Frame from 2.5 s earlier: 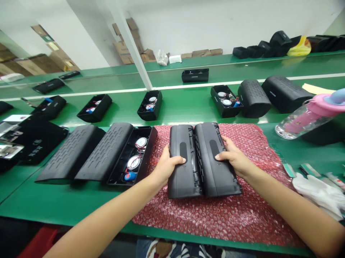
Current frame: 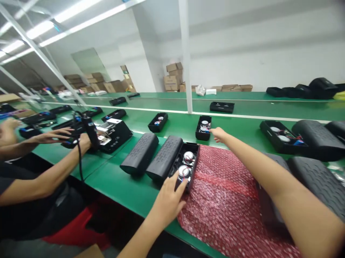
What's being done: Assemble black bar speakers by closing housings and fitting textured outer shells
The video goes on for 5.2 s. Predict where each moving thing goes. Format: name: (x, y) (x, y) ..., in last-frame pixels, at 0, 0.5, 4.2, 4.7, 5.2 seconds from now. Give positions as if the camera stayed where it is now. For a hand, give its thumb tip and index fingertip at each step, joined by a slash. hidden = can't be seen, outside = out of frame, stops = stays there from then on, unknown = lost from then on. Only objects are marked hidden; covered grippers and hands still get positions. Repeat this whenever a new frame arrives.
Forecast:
open black speaker housing with drivers: (186, 166) (184, 167) (214, 171) stops
open black speaker housing with drivers: (204, 127) (207, 128) (251, 168) stops
black textured outer shell: hidden hidden (228, 215) (217, 200) (202, 147)
black textured outer shell: hidden hidden hidden (271, 217) (274, 152)
left hand: (180, 197)/(186, 180) (180, 186)/(188, 180) (203, 194)/(251, 211) (194, 181)/(242, 205) (209, 154)/(198, 137)

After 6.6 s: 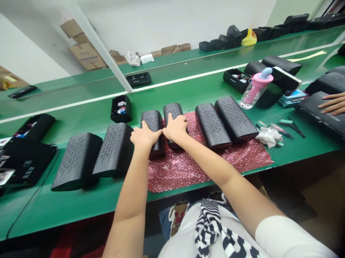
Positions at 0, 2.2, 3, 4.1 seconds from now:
black bar speaker: (212, 126) (217, 124) (219, 91) (196, 78)
black textured outer shell: (175, 123) (182, 124) stops
left hand: (163, 130)/(143, 123) (214, 128)/(198, 119) (197, 112)/(197, 103) unknown
right hand: (163, 130)/(172, 114) (222, 145)/(226, 137) (235, 77)/(222, 63) (197, 91)/(195, 73)

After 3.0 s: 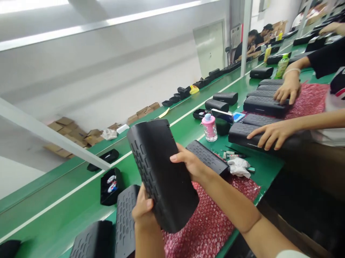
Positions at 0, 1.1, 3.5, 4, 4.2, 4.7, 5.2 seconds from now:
black bar speaker: (162, 174) (146, 173) hidden (135, 176) (133, 177) (145, 189) (142, 190)
right hand: (168, 160)/(160, 145) (147, 176)/(148, 151) unknown

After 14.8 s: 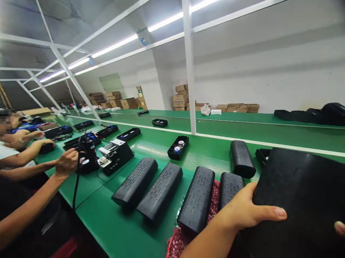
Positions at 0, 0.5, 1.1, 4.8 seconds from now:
black bar speaker: (299, 208) (304, 216) (295, 218) hidden
left hand: (291, 220)/(279, 194) (289, 215)/(283, 193) (279, 200)/(283, 191) unknown

